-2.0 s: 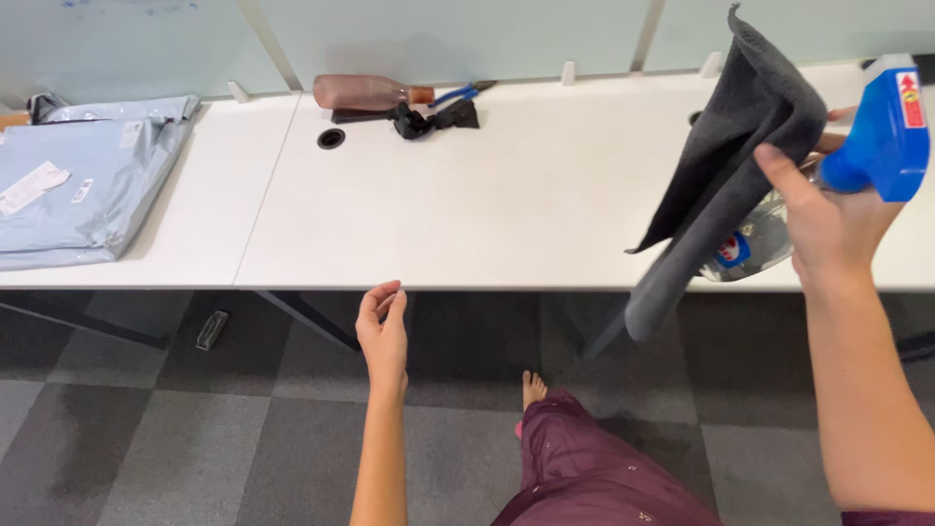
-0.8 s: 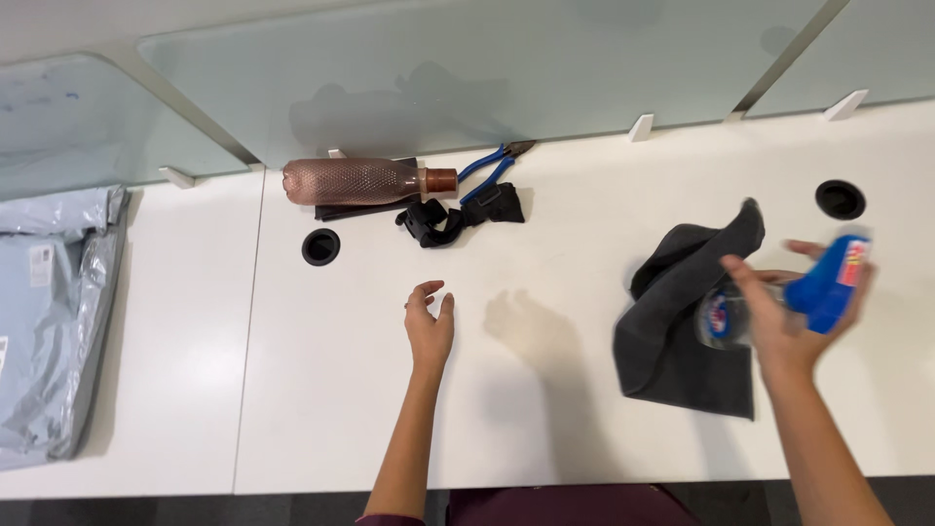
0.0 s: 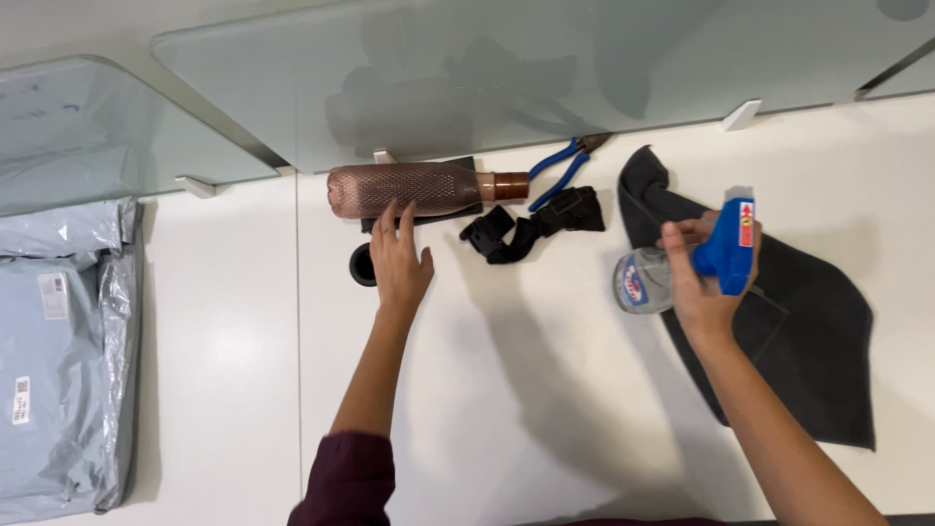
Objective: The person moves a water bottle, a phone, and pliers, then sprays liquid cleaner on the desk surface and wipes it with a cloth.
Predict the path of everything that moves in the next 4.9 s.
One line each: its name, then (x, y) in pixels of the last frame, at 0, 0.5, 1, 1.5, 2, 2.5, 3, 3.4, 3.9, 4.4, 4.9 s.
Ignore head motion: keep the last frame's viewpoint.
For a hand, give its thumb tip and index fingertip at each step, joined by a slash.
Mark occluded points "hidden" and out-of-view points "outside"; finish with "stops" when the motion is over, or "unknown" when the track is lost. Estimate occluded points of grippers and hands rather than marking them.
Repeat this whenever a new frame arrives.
pinkish-brown water bottle: (419, 188) (414, 181) (235, 205) (66, 236) (65, 220) (66, 217) (66, 217) (66, 217) (66, 217) (63, 211) (27, 206)
flat black phone box: (431, 216) (431, 216) (431, 216) (431, 216) (431, 216) (431, 216) (415, 197) (301, 267) (159, 328) (147, 344) (147, 344)
black strap with mount buckle: (498, 235) (498, 235) (498, 235) (498, 235) (475, 236) (475, 233) stops
left hand: (424, 252)/(411, 204) (407, 204)/(427, 155) (286, 231)/(196, 218) (147, 236)/(67, 258) (149, 227)/(70, 251) (404, 250)/(353, 195) (404, 244)/(365, 194) (316, 315)/(252, 286) (207, 344)/(124, 371) (177, 234)/(100, 250) (140, 235)/(84, 245)
right hand: (667, 229)/(710, 219) (660, 258)/(766, 236) (477, 291)/(494, 241) (451, 259)/(459, 199) (457, 251)/(467, 210) (460, 247)/(466, 206) (465, 249)/(469, 196) (464, 250)/(468, 191) (463, 250)/(469, 200) stops

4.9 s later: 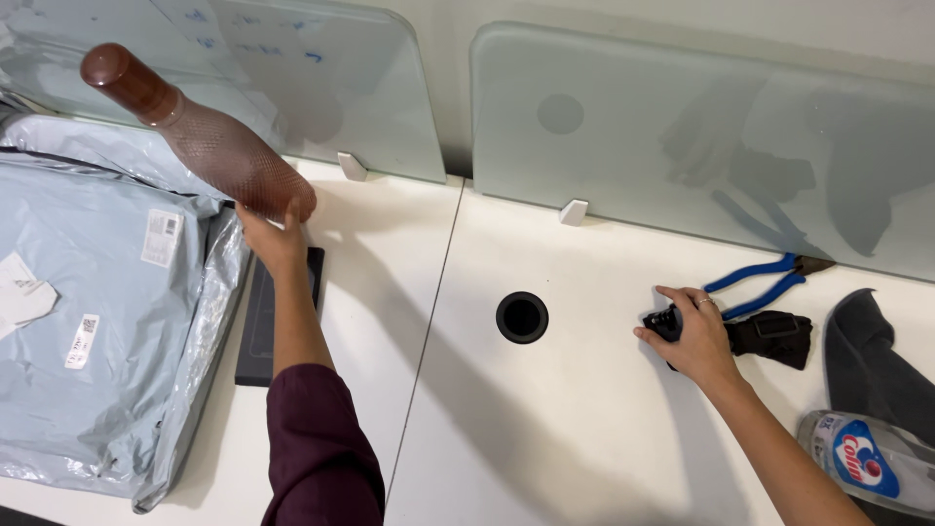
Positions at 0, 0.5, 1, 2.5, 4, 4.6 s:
black strap with mount buckle: (666, 323) (663, 318) (614, 363) (322, 212) (313, 213) (313, 213)
black folded strap: (773, 336) (773, 336) (773, 336) (662, 344) (369, 195) (369, 195)
blue-handled pliers: (776, 275) (776, 275) (776, 275) (776, 275) (776, 275) (751, 280)
left hand: (298, 203)/(239, 196) (317, 298)/(268, 299) (467, 326)/(443, 303) (343, 223)/(277, 226) (363, 256)/(351, 244) (529, 402)/(512, 376)
right hand: (638, 334)/(659, 291) (636, 330)/(656, 299) (586, 394)/(602, 332) (636, 366)/(657, 332) (669, 305)/(709, 282) (699, 308)/(716, 289)

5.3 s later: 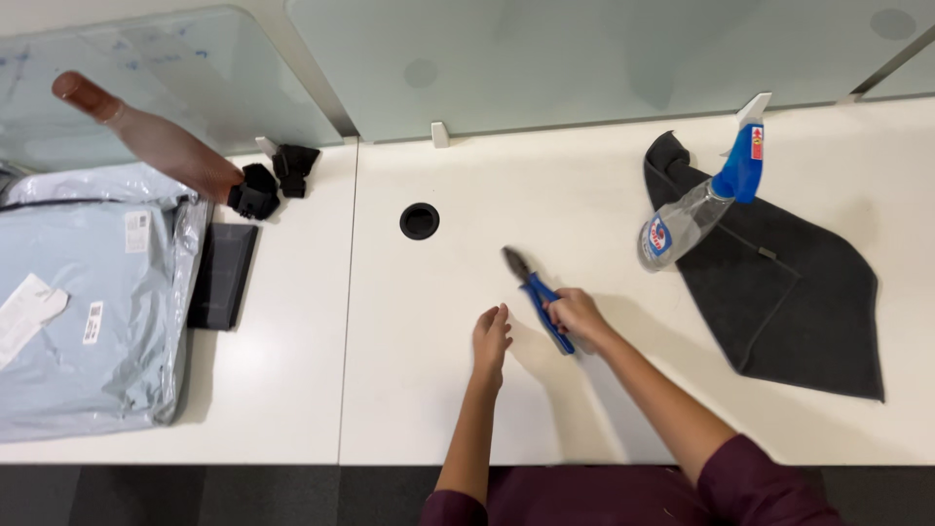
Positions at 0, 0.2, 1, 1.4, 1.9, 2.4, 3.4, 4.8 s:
blue-handled pliers: (536, 292) (517, 319) (320, 346) (136, 326) (169, 281) (196, 252) (188, 235) (192, 215)
left hand: (501, 307)/(502, 308) (494, 308)/(515, 310) (353, 306)/(382, 323) (244, 292)/(281, 313) (286, 282)/(305, 301) (296, 270)/(328, 289) (327, 277)/(330, 270) (327, 250)/(334, 253)
right hand: (555, 313)/(547, 311) (531, 320)/(533, 329) (403, 301)/(418, 342) (296, 289)/(312, 329) (288, 275)/(287, 302) (304, 254)/(301, 284) (288, 242)/(298, 278) (285, 228)/(303, 267)

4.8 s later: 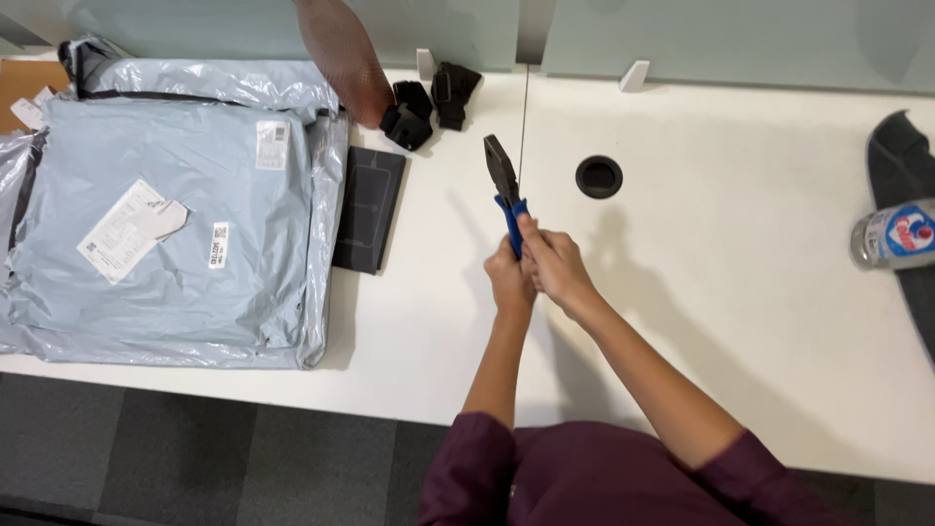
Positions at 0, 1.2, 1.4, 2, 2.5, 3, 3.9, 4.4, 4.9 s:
blue-handled pliers: (513, 209) (521, 235) (518, 232) (466, 215) (378, 211) (407, 210) (401, 209) stops
left hand: (532, 239)/(530, 240) (470, 230)/(464, 189) (477, 232)/(461, 186) (470, 249)/(483, 251) (370, 246)/(374, 248) (396, 239)/(393, 236) (390, 233)/(386, 230) (486, 237)/(469, 225) (627, 230)/(570, 201)
right hand: (527, 216)/(536, 263) (562, 241)/(588, 232) (548, 262)/(581, 243) (471, 276)/(492, 257) (391, 259)/(393, 252) (410, 257)/(416, 248) (411, 258)/(420, 237) (749, 276)/(766, 289) outside

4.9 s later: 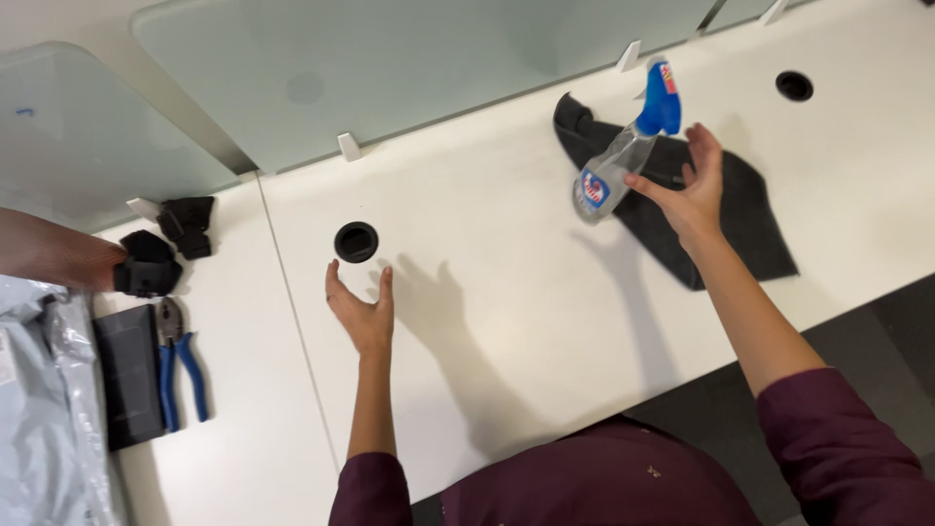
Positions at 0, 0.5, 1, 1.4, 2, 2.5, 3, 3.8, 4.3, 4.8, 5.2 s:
clear spray bottle with blue trigger: (624, 158) (639, 145) (574, 221) (441, 327) (443, 354) (517, 444) (603, 371) (586, 108) (566, 85) stops
dark grey cloth: (701, 205) (701, 205) (701, 205) (701, 205) (701, 205) (701, 205) (701, 205) (701, 205) (701, 205) (711, 177) (704, 170)
left hand: (391, 269)/(332, 263) (380, 302)/(331, 307) (317, 343)/(290, 343) (301, 351)/(268, 339) (294, 358)/(269, 338) (281, 352)/(269, 338) (309, 314)/(295, 304) (426, 236)/(400, 227) (433, 236)/(411, 230) (435, 240)/(418, 234) (414, 254)/(402, 246)
right hand: (628, 180)/(696, 125) (622, 131)/(644, 99) (531, 194)/(535, 179) (383, 290)/(382, 282) (380, 322)/(381, 311) (441, 428)/(450, 423) (539, 340)/(532, 323) (569, 61)/(586, 44) (550, 63)/(587, 0) (669, 192)/(678, 169) (674, 189)/(693, 170)

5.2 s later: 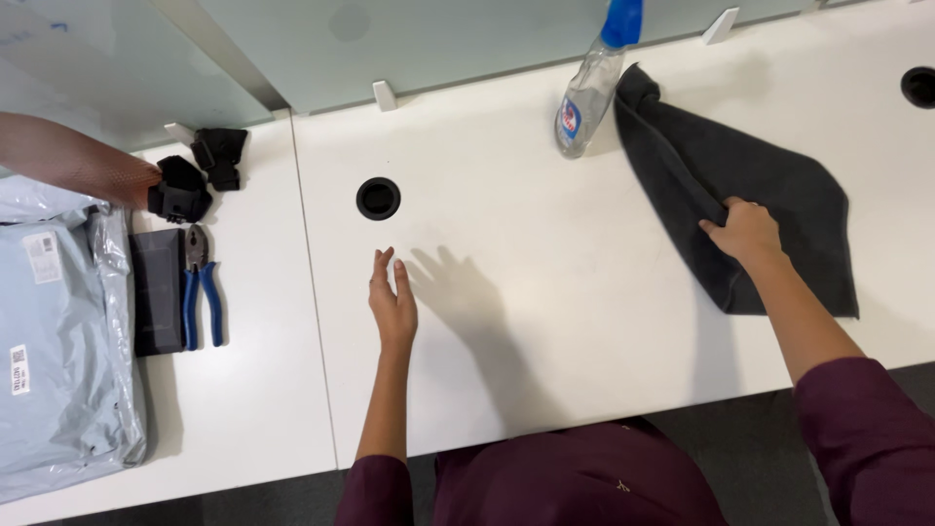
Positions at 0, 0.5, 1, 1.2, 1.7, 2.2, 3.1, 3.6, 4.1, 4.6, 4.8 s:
dark grey cloth: (745, 205) (639, 283) (468, 306) (476, 302) (457, 279) (435, 223) (455, 276) (447, 274) (431, 206) (425, 210) (425, 225)
left hand: (398, 262)/(390, 250) (266, 304)/(263, 292) (251, 231)/(255, 214) (251, 215)/(250, 194) (249, 219)/(247, 195) stops
right hand: (700, 226)/(727, 207) (524, 363)/(540, 340) (298, 332)/(300, 310) (306, 348)/(303, 326) (289, 239)/(286, 214) (273, 158)/(275, 130) (308, 266)/(304, 237) (292, 222)/(287, 195) (272, 137)/(280, 115) (273, 154)/(273, 124) (275, 200)/(274, 168)

